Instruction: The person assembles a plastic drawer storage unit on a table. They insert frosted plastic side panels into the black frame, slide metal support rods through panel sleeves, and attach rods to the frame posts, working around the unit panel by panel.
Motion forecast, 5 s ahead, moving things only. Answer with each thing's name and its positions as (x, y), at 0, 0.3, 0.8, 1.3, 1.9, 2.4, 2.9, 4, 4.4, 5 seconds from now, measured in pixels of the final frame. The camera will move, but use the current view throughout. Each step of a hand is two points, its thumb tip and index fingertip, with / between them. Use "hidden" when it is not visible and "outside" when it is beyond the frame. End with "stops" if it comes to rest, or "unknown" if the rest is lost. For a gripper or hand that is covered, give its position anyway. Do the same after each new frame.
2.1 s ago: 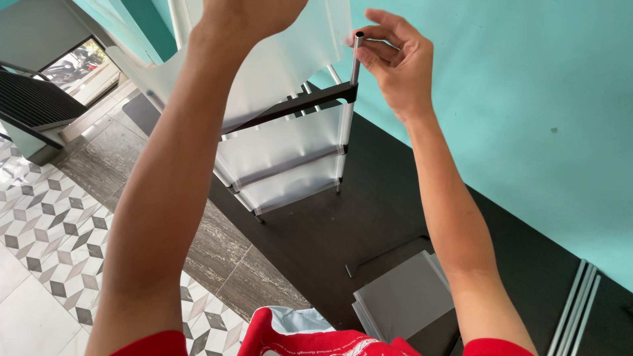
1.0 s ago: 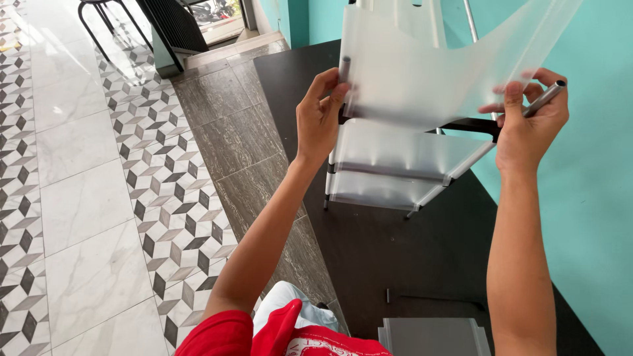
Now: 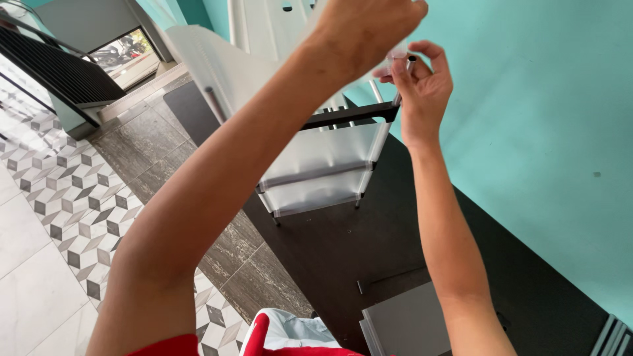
frosted plastic side panel: (265, 79) (277, 52) (271, 55) (288, 57) (324, 60) (314, 65) (313, 70) hidden hidden hidden
left hand: (377, 26)/(383, 27) (398, 24)/(402, 23) (387, 30)/(392, 27) (397, 31)/(405, 26) unknown
right hand: (398, 65)/(406, 51) (399, 67)/(397, 48) (403, 64)/(396, 48) (409, 61)/(400, 52) (428, 45)/(415, 59) (417, 48)/(408, 61) (398, 56)/(399, 64) (412, 68)/(397, 47) (406, 69)/(393, 51) (399, 71)/(401, 37)

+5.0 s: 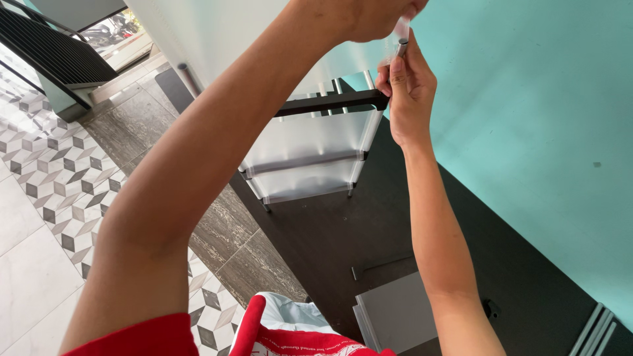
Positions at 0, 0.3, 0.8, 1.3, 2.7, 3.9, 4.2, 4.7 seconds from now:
frosted plastic side panel: hidden (259, 27) (256, 22) (254, 40) (287, 79) (260, 129) (365, 206) (440, 286)
right hand: (396, 58)/(400, 23) (400, 57)/(391, 36) (396, 61)/(383, 49) (406, 59)/(401, 29) (383, 82)/(393, 75) (288, 20)/(305, 49) (424, 169)/(425, 180) (498, 309)/(495, 308)

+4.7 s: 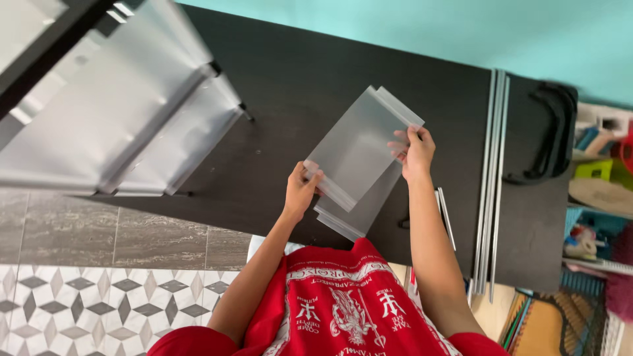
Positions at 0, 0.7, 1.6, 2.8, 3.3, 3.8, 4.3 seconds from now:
frosted plastic side panel: (361, 146) (376, 178) stops
left hand: (320, 172)/(318, 170) (178, 220)/(173, 215) outside outside outside outside outside
right hand: (412, 128)/(409, 129) (284, 113)/(276, 94) outside outside outside outside outside

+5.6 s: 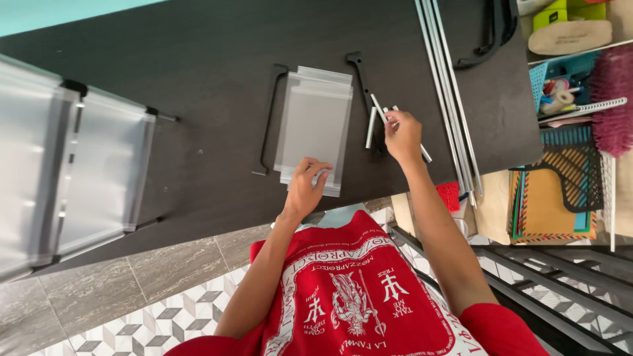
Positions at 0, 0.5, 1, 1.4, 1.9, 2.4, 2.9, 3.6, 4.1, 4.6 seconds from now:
medium-length metal rod: (383, 114) (391, 110) (189, 126) outside outside outside outside outside stops
left hand: (326, 174)/(328, 168) (337, 167)/(340, 160) (144, 248)/(132, 244) outside outside outside outside outside outside outside
right hand: (387, 124)/(386, 112) (390, 124)/(393, 113) (188, 113)/(184, 124) unknown

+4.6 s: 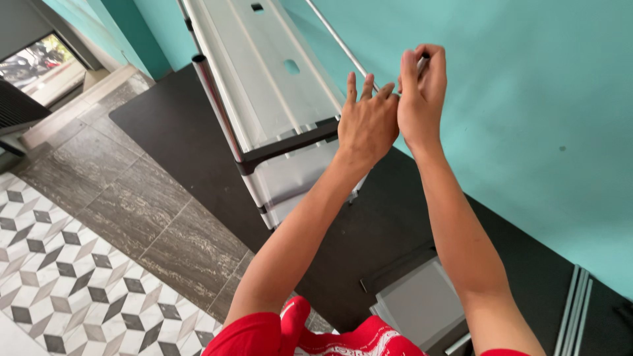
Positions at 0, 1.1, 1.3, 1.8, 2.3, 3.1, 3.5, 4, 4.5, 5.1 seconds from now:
short metal rod: (421, 67) (418, 69) (412, 70) (415, 70) (413, 67) (502, 67) (486, 324) outside stops
medium-length metal rod: hidden hidden hidden hidden hidden hidden hidden outside outside (533, 197)
left hand: (394, 111)/(390, 103) (398, 108)/(390, 103) (401, 109)/(392, 103) (402, 109)/(392, 105) (402, 111)/(391, 108) (403, 117)/(392, 108) (468, 267)/(473, 262) outside outside (427, 184)/(434, 170)
right hand: (412, 47)/(408, 68) (407, 29)/(420, 73) (397, 34)/(426, 71) (413, 49)/(410, 72) (428, 41)/(415, 68) (528, 57)/(488, 58) (486, 314)/(489, 305) outside outside (564, 191)/(545, 193)

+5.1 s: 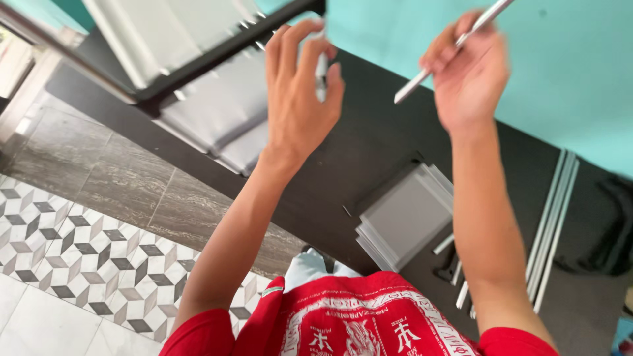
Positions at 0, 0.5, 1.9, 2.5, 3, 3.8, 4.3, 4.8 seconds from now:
frosted plastic side panel: (408, 216) (408, 216) (408, 216) (408, 216) (408, 216) (408, 216) (409, 195) (414, 178)
medium-length metal rod: (69, 57) (69, 57) (69, 57) (135, 5) (152, 21) hidden hidden hidden
medium-length metal rod: (453, 49) outside outside outside outside hidden hidden hidden
left hand: (331, 72)/(328, 51) (299, 10)/outside (264, 52)/(263, 29) (149, 98)/(130, 85) (149, 106)/(129, 94) (395, 210)/(392, 185) (391, 190)/(393, 178) (379, 190)/(384, 187)
right hand: (481, 29)/(462, 39) outside outside outside outside (430, 218)/(435, 208) (414, 225)/(429, 212) (429, 198)/(453, 171)

